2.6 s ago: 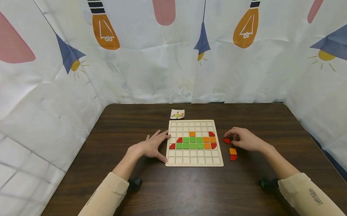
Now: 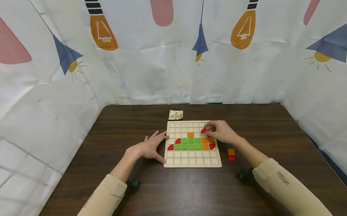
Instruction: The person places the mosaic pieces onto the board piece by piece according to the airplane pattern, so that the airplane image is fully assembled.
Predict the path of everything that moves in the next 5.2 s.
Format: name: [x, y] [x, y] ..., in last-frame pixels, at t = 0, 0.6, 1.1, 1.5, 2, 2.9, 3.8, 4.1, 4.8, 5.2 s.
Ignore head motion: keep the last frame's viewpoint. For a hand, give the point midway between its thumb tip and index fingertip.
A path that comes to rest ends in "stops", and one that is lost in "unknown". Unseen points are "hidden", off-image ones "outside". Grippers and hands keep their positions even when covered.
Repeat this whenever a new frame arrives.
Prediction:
red quarter-circle tile: [204, 131] [196, 131] [193, 129] stops
right hand: [200, 132] [192, 132] [188, 131] [186, 130] [186, 131] [194, 132] [213, 140] [220, 144] [228, 150] [227, 148]

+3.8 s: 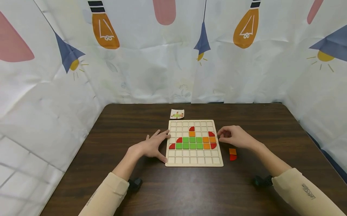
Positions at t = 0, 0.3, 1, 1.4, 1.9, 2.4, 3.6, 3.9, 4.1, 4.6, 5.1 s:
orange square tile: [233, 151] [233, 151] [233, 151] [231, 147] [231, 147] [231, 146] [220, 142] [214, 144] [212, 145] [206, 148] [199, 151]
right hand: [215, 139] [222, 144] [230, 150] [229, 147] [228, 150] [229, 149] [218, 145] [212, 147] [209, 148] [203, 152] [195, 155]

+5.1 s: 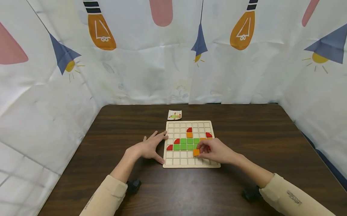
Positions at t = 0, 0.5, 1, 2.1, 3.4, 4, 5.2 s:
red quarter-circle tile: [230, 159] [230, 159] [230, 159] [230, 159] [230, 158] [227, 157] [210, 154]
right hand: [193, 156] [189, 157] [188, 157] [217, 151] [225, 160] [225, 159] [204, 157]

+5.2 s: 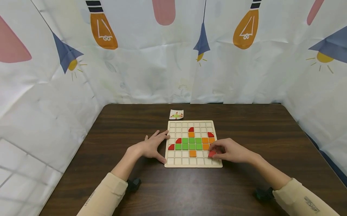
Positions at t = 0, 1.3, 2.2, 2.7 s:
red quarter-circle tile: [212, 154] [200, 159] [195, 160] [194, 161]
right hand: [206, 157] [195, 162] [192, 164] [192, 164]

